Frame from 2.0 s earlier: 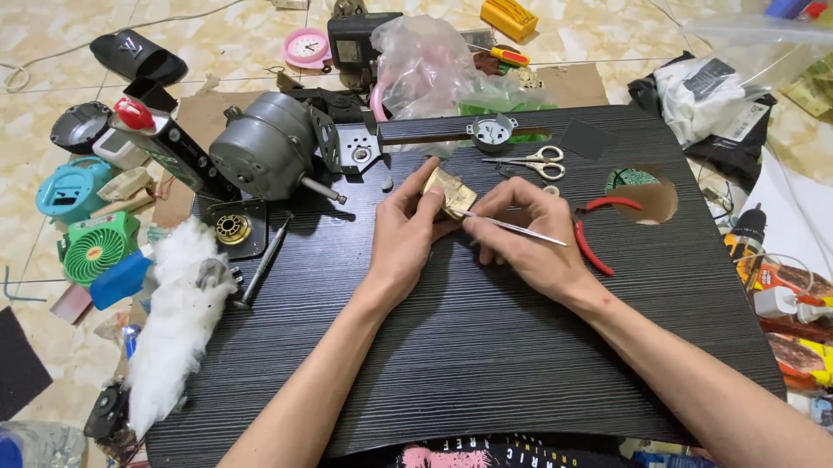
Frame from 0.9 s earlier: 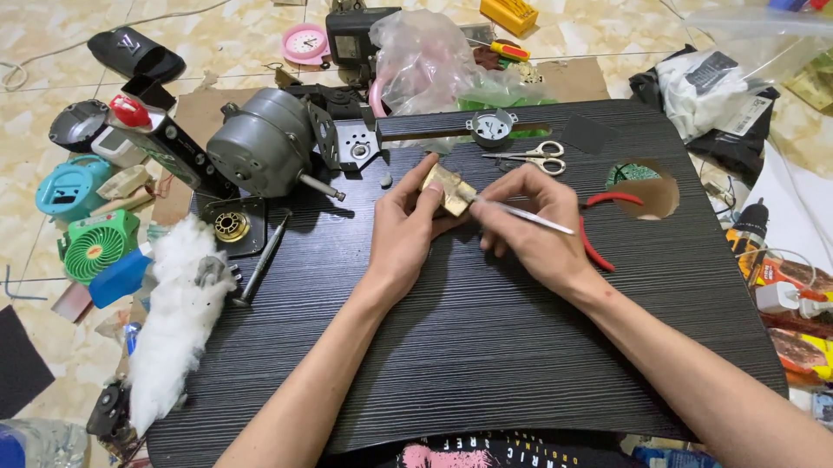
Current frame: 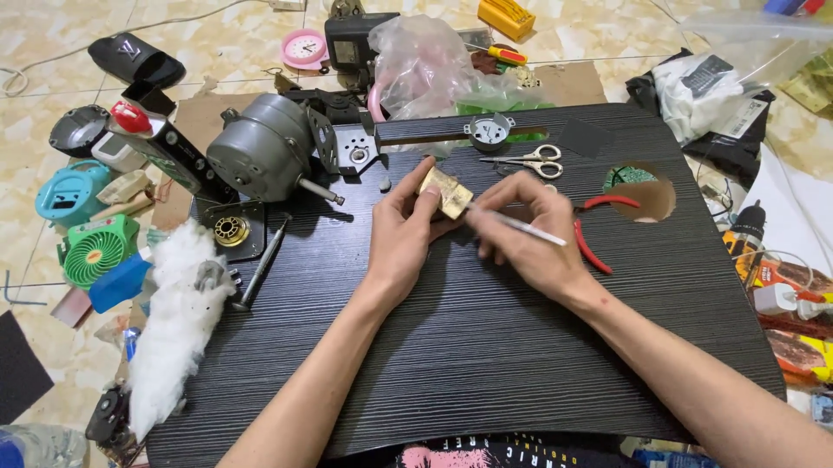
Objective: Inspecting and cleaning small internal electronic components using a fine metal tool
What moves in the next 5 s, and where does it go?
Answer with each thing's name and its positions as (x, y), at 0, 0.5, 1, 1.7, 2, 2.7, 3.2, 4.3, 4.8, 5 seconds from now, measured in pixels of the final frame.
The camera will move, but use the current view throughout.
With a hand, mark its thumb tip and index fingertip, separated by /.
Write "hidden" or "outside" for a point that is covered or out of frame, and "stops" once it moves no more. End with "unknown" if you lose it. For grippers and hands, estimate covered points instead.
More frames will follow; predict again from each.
left hand: (432, 188)/(431, 156) (439, 190)/(429, 169) (441, 190)/(419, 178) stops

